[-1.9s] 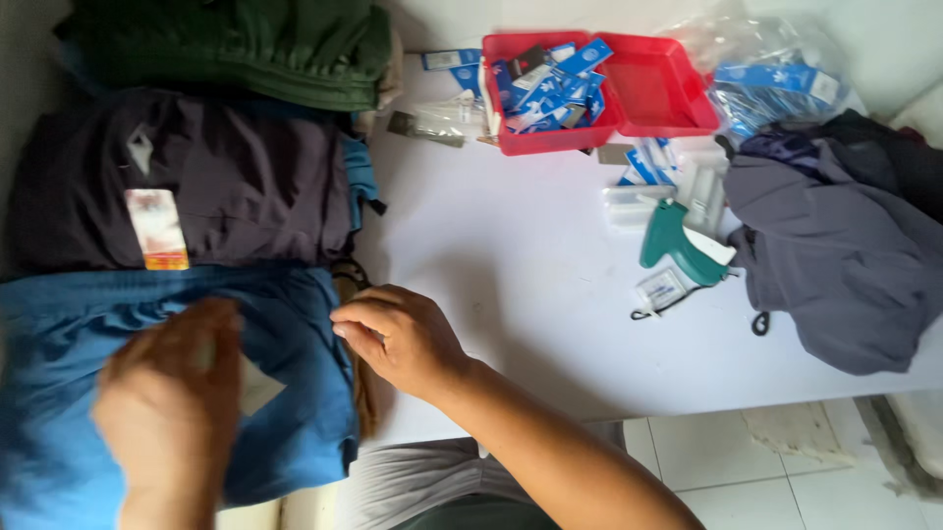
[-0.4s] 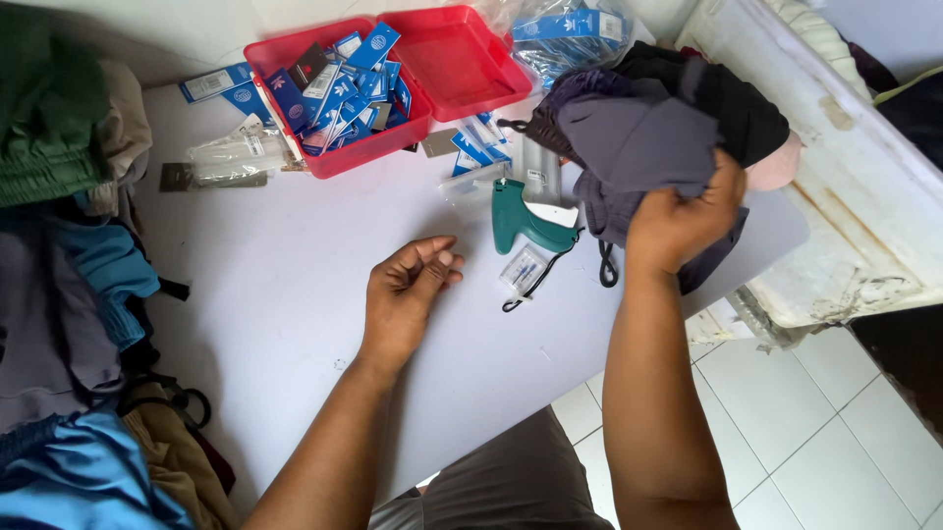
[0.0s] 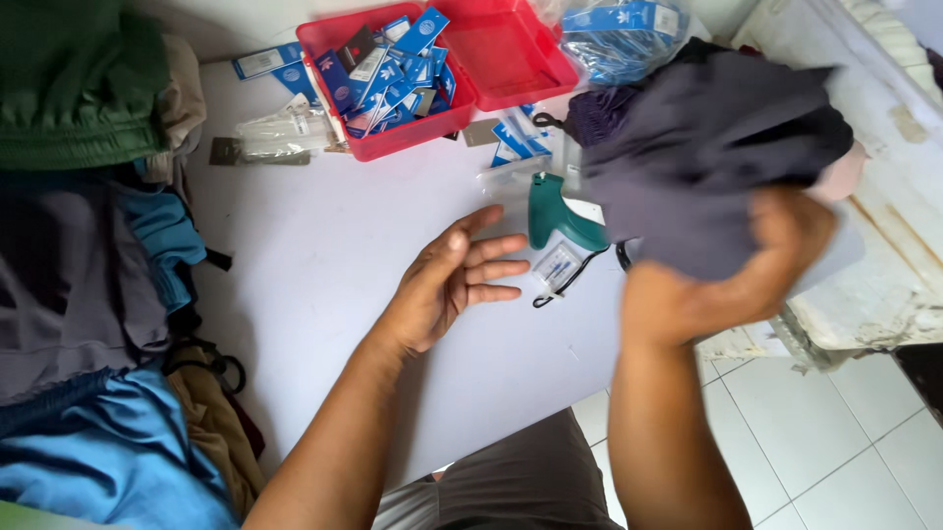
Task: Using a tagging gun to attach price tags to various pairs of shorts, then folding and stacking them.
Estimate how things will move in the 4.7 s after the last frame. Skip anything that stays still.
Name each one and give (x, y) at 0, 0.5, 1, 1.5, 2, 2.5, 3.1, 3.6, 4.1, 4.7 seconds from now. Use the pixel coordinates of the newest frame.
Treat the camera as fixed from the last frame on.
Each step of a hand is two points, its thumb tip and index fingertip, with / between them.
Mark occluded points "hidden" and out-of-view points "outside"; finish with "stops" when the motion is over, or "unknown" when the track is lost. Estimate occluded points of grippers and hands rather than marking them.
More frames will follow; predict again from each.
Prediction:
gray-purple shorts: (707, 159) (380, 210) (306, 225) (311, 252) (287, 261) (312, 290) (297, 296) (242, 304) (303, 309) (389, 254)
left hand: (462, 243)/(503, 220) (332, 218)/(350, 217) (261, 193)/(289, 197) (209, 200)/(263, 171) (200, 219)/(253, 176) (189, 219)/(243, 173) (191, 234)/(210, 176) (183, 204)/(244, 167) (229, 179)/(309, 182) (307, 197)/(311, 193)
right hand: (734, 224)/(751, 202) (373, 294)/(374, 261) (382, 258)/(345, 186) (392, 254)/(382, 257) (400, 378)/(399, 388) (403, 262)/(406, 262) (395, 398)/(414, 351) (364, 493)/(385, 438) (361, 259)/(357, 250) (488, 173)/(462, 133)

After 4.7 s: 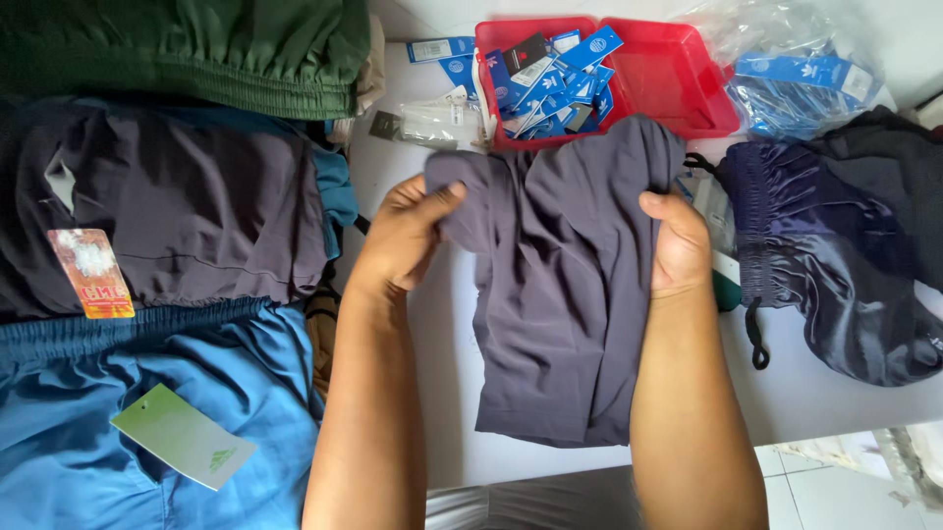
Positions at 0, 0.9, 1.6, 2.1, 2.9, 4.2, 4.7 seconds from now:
gray-purple shorts: (560, 272) (518, 246) (511, 255) (489, 234) (461, 259) (532, 203) (536, 126)
left hand: (471, 192)/(474, 189) (455, 220)/(421, 175) (432, 173)/(441, 179) (394, 161)/(397, 140) (386, 189)/(413, 162) (402, 165)/(343, 125) (354, 161)/(252, 79)
right hand: (645, 209)/(627, 162) (505, 252)/(508, 247) (580, 220)/(585, 222) (619, 200)/(602, 199) (571, 213)/(544, 194) (668, 159)/(689, 133) (718, 114)/(768, 42)

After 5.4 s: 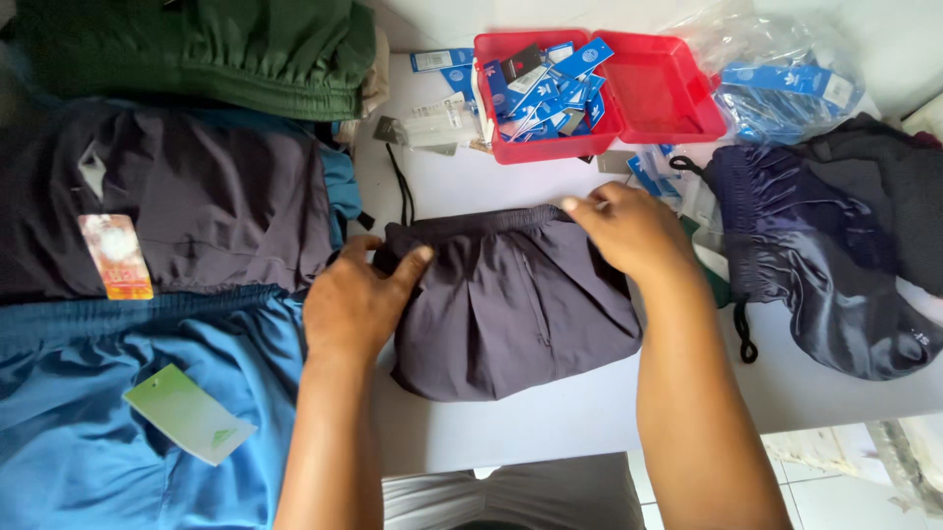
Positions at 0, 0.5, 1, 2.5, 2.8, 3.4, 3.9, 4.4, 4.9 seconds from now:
gray-purple shorts: (508, 302) (505, 293) (519, 315) (508, 314) (506, 325) (497, 331) (504, 311) (510, 323) (503, 308)
left hand: (425, 259)/(378, 254) (362, 246)/(380, 251) (466, 318)/(453, 305) (423, 360)/(365, 297) (427, 334)/(381, 291) (403, 352)/(374, 312) (446, 311)/(393, 222) (435, 345)/(386, 268) (558, 341)/(524, 334)
right hand: (567, 208)/(592, 216) (582, 220)/(585, 195) (585, 290)/(587, 244) (613, 303)/(636, 248) (616, 304)/(646, 261) (510, 341)/(513, 300) (582, 269)/(596, 239) (614, 260)/(617, 238) (562, 297)/(555, 280)

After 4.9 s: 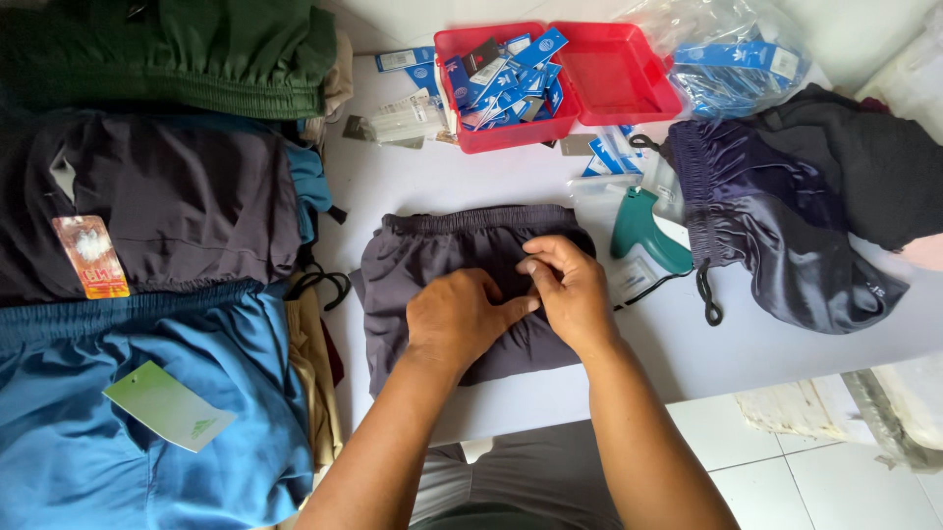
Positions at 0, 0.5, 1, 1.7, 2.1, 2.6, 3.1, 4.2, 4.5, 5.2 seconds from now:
left hand: (528, 314)/(497, 311) (522, 312)/(493, 306) (477, 299)/(488, 297) (476, 294)/(481, 291) (521, 311)/(492, 292) (483, 304)/(471, 285) (484, 298)/(491, 283) (499, 286)/(501, 288) (492, 284)/(493, 291) (493, 292)/(495, 298)
right hand: (531, 273)/(524, 257) (536, 284)/(525, 267) (516, 293)/(511, 281) (514, 287)/(510, 280) (524, 282)/(518, 274) (523, 292)/(515, 284) (515, 282)/(507, 275) (513, 280)/(514, 272) (514, 283)/(513, 276) (514, 287)/(502, 281)

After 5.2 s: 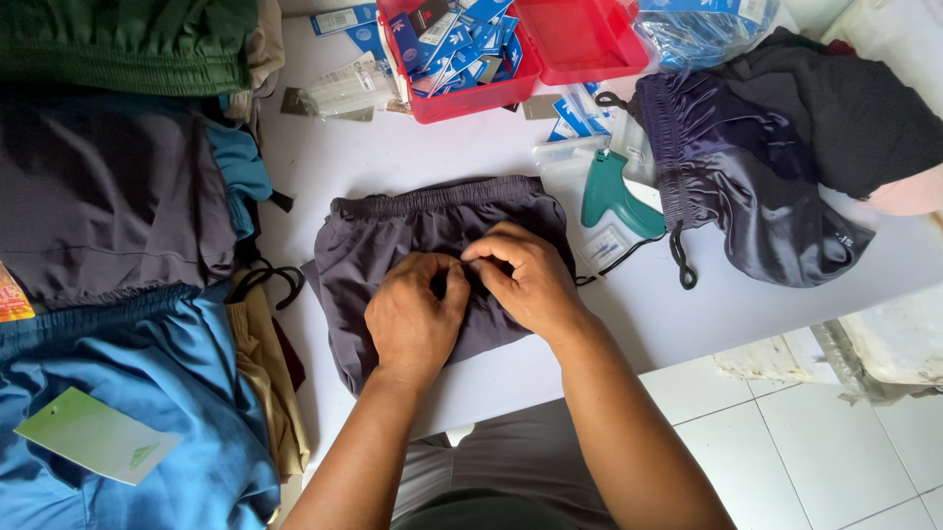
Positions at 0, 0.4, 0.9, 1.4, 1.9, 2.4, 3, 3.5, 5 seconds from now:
blue price tag with barcode: hidden (569, 127) (569, 127) (569, 127) (539, 140) (512, 153) (491, 145) (472, 240) (460, 261)
left hand: (455, 275)/(459, 281) (483, 284)/(465, 283) (463, 274)/(465, 278) (460, 273)/(462, 278) (459, 277)/(460, 281) (452, 279)/(456, 281) (437, 269)/(446, 267) (427, 263)/(442, 259) (452, 280)/(451, 267)
right hand: (478, 268)/(464, 263) (477, 264)/(469, 259) (475, 263)/(470, 257) (518, 180)/(536, 156) (522, 153)/(542, 145) (515, 167)/(501, 148) (514, 133)/(508, 124) (517, 243)/(514, 222) (463, 267)/(465, 260)

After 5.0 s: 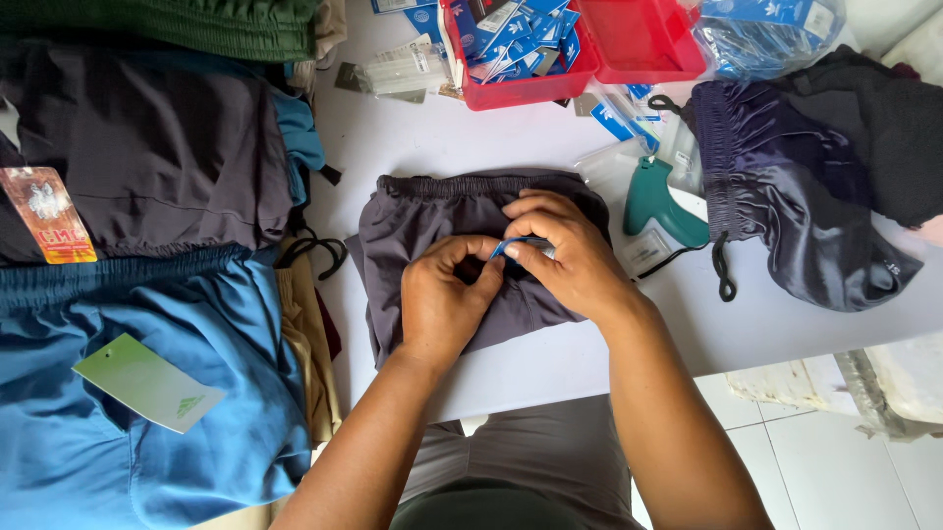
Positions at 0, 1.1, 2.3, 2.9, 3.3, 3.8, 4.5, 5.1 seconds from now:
teal tagging gun: (659, 203) (659, 203) (673, 172) (553, 288) (545, 291) (533, 283) stops
blue price tag with barcode: (523, 246) (531, 248) (535, 253) (528, 247) (528, 245) (528, 239) (533, 233) (532, 228)
right hand: (511, 255)/(513, 248) (512, 249)/(518, 243) (664, 216)/(695, 174) (566, 295)/(550, 270) (555, 294)/(544, 270) (554, 286)/(533, 264) (546, 276)/(545, 260) (540, 274)/(540, 261)

